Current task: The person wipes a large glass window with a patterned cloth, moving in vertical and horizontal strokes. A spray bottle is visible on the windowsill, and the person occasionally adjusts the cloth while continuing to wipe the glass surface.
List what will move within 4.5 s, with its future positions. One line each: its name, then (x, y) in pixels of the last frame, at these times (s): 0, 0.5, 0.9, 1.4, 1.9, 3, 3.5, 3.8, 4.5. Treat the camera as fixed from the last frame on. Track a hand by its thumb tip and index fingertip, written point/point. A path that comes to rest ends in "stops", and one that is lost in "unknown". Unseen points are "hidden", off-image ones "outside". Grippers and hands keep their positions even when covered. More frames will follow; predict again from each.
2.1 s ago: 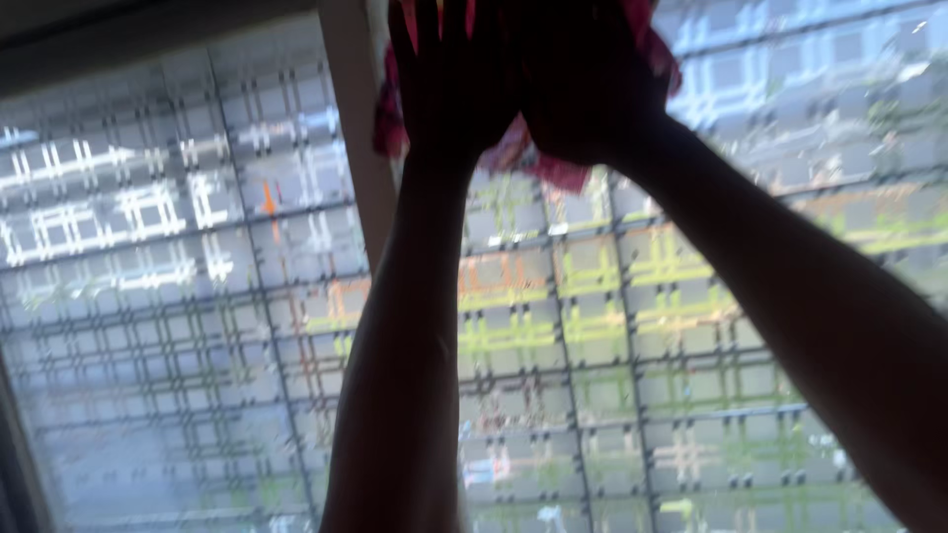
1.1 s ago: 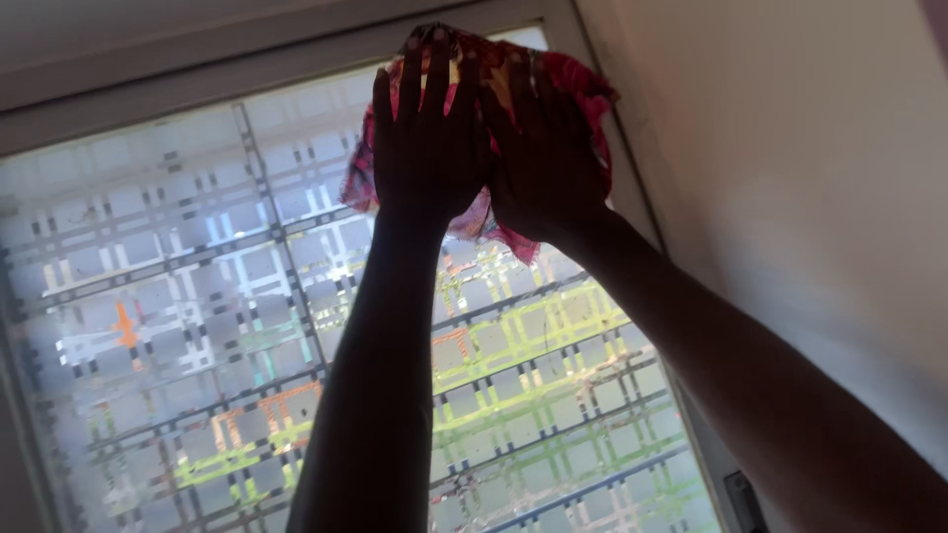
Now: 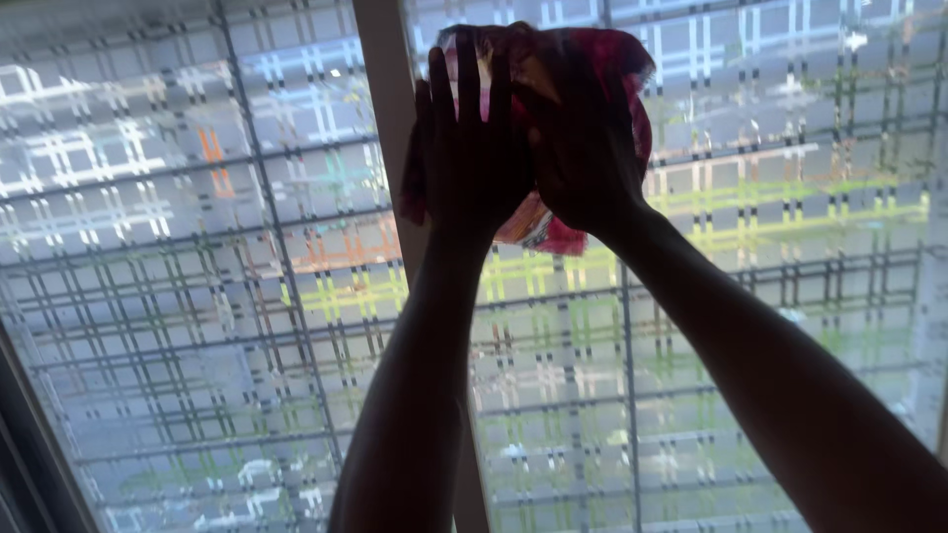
pink patterned cloth: (530, 133) (633, 128) (848, 99) (808, 122) (604, 153) (657, 225) (873, 251) (853, 244) (561, 271)
left hand: (525, 116)/(502, 57) (642, 120)/(628, 55) (860, 96)/(877, 25) (802, 120)/(807, 91) (593, 149)/(587, 110) (658, 232)/(636, 183) (863, 255)/(855, 208) (843, 252)/(837, 201) (556, 282)/(528, 235)
right hand: (538, 138)/(525, 84) (643, 145)/(668, 77) (842, 105)/(886, 41) (795, 127)/(833, 80) unknown

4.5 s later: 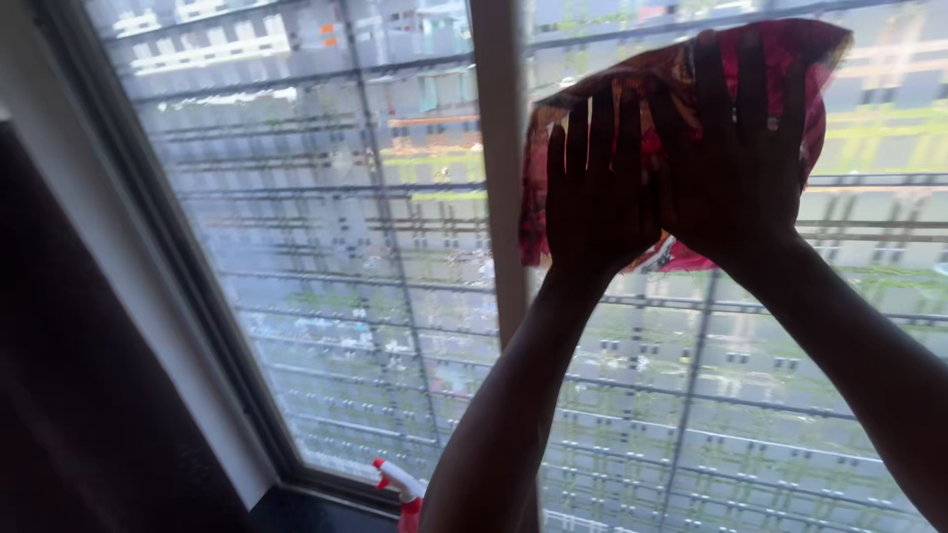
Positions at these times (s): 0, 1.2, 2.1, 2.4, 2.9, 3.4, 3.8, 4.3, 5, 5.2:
pink patterned cloth: (667, 145) outside (883, 285) (734, 290) (616, 336) (729, 353) (878, 393) outside (732, 387) (624, 411)
left hand: (657, 158)/(635, 95) outside (870, 292)/(882, 242) (714, 300)/(720, 257) (608, 349)/(604, 311) (724, 368)/(719, 327) (877, 409)/(875, 364) outside (719, 404)/(723, 373) (623, 425)/(620, 397)
right hand: (651, 150)/(659, 77) outside (847, 280)/(904, 225) (716, 288)/(739, 238) (612, 338)/(617, 301) (721, 355)/(738, 317) (860, 392)/(888, 355) outside (722, 397)/(742, 360) (628, 419)/(634, 383)

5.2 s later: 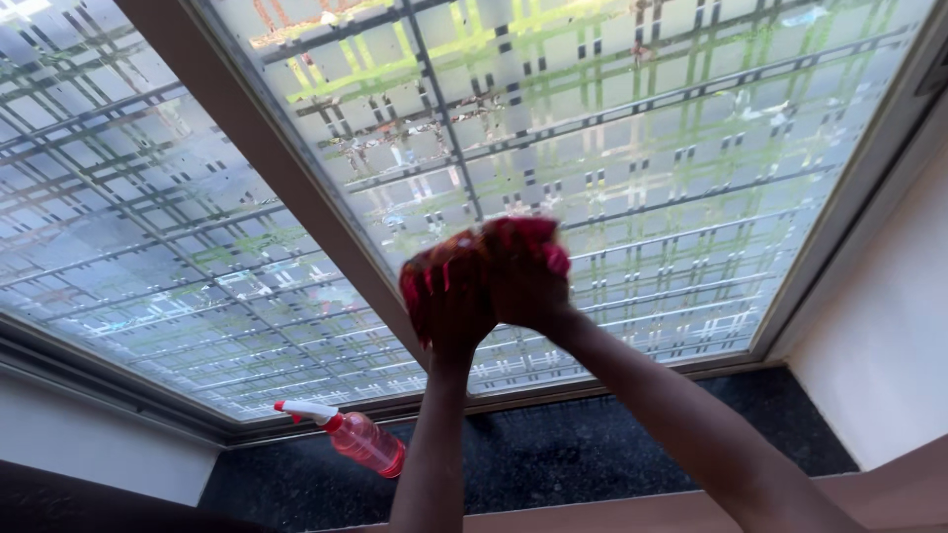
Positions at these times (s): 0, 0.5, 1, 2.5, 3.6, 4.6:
pink patterned cloth: (483, 271) (476, 297) (631, 265) (496, 382) (700, 354) (520, 383)
left hand: (487, 283)/(476, 259) (477, 315)/(472, 294) (617, 288)/(627, 263) (492, 394)/(474, 381) (701, 351)/(683, 348) (521, 380)/(503, 377)
right hand: (489, 276)/(484, 242) (481, 301)/(467, 283) (625, 269)/(648, 242) (495, 384)/(496, 372) (774, 342)/(711, 346) (553, 369)/(532, 374)

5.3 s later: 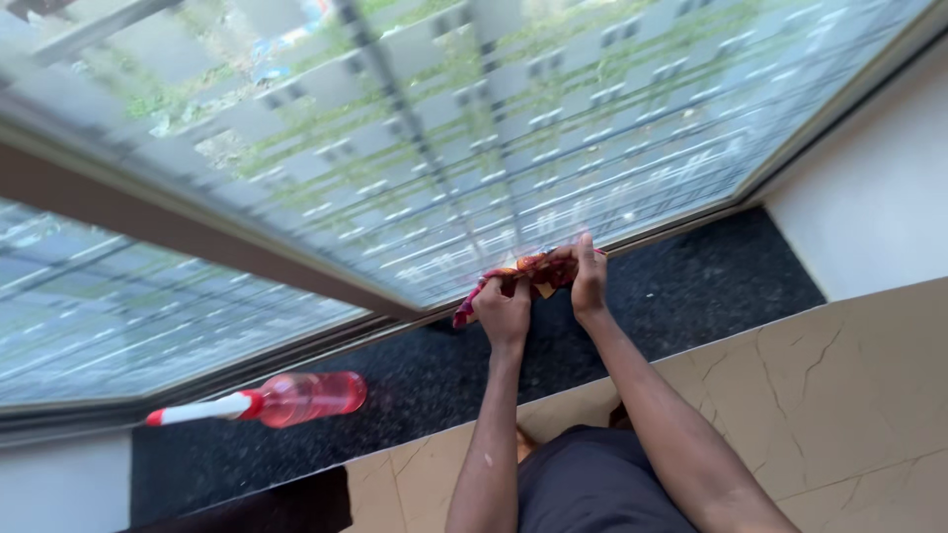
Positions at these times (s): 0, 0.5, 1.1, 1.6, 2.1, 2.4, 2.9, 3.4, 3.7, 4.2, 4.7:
pink patterned cloth: (530, 275) (681, 216) (632, 238) (488, 288) (512, 282) (585, 253) (685, 216) (626, 235) (550, 263) (478, 294) (479, 158)
left hand: (525, 273)/(517, 272) (676, 218)/(668, 212) (587, 234)/(589, 255) (458, 290)/(452, 290) (468, 289)/(480, 274) (545, 259)/(561, 243) (662, 218)/(675, 202) (585, 240)/(600, 224) (515, 263)/(529, 249) (450, 293)/(448, 290) (479, 162)/(450, 148)
right hand: (592, 238)/(555, 257) (737, 196)/(701, 204) (663, 206)/(641, 226) (499, 277)/(493, 275) (550, 247)/(532, 254) (656, 204)/(616, 224) (754, 185)/(715, 192) (710, 188)/(648, 208) (622, 211)/(566, 237) (503, 262)/(492, 264) (502, 161)/(518, 142)

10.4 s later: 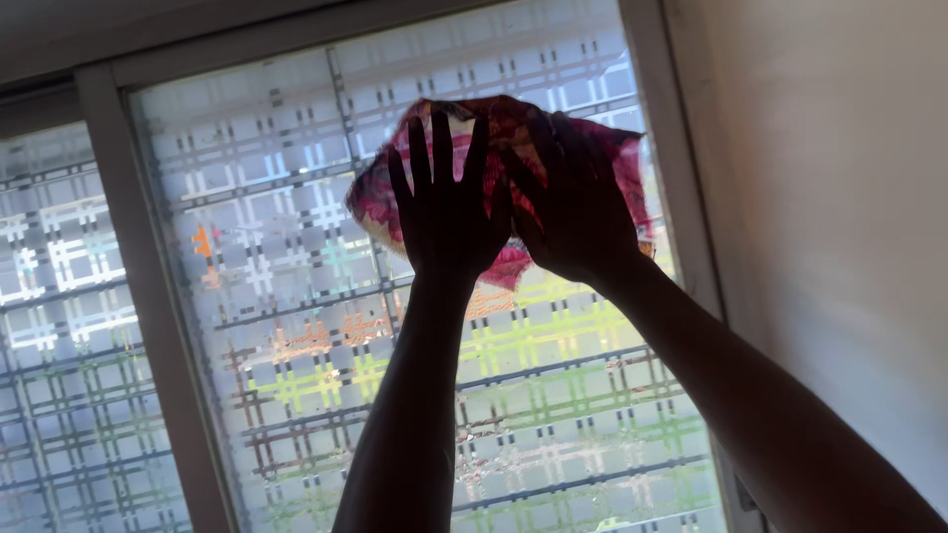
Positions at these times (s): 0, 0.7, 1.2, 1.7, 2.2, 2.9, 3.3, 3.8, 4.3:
pink patterned cloth: (498, 190) (342, 221) (275, 315) (310, 388) (385, 313) (651, 355) (589, 329) (447, 305) (329, 339)
left hand: (499, 173)/(477, 116) (345, 220)/(310, 163) (260, 312)/(224, 269) (286, 330)/(260, 302) (390, 275)/(364, 223) (654, 300)/(670, 231) (585, 264)/(582, 209) (445, 261)/(426, 213) (320, 316)/(309, 284)
right hand: (511, 205)/(504, 150) (352, 195)/(348, 169) (276, 333)/(228, 310) (279, 342)/(263, 310) (389, 297)/(368, 234) (636, 347)/(654, 310) (581, 307)/(591, 251) (433, 294)/(431, 234) (301, 340)/(284, 289)

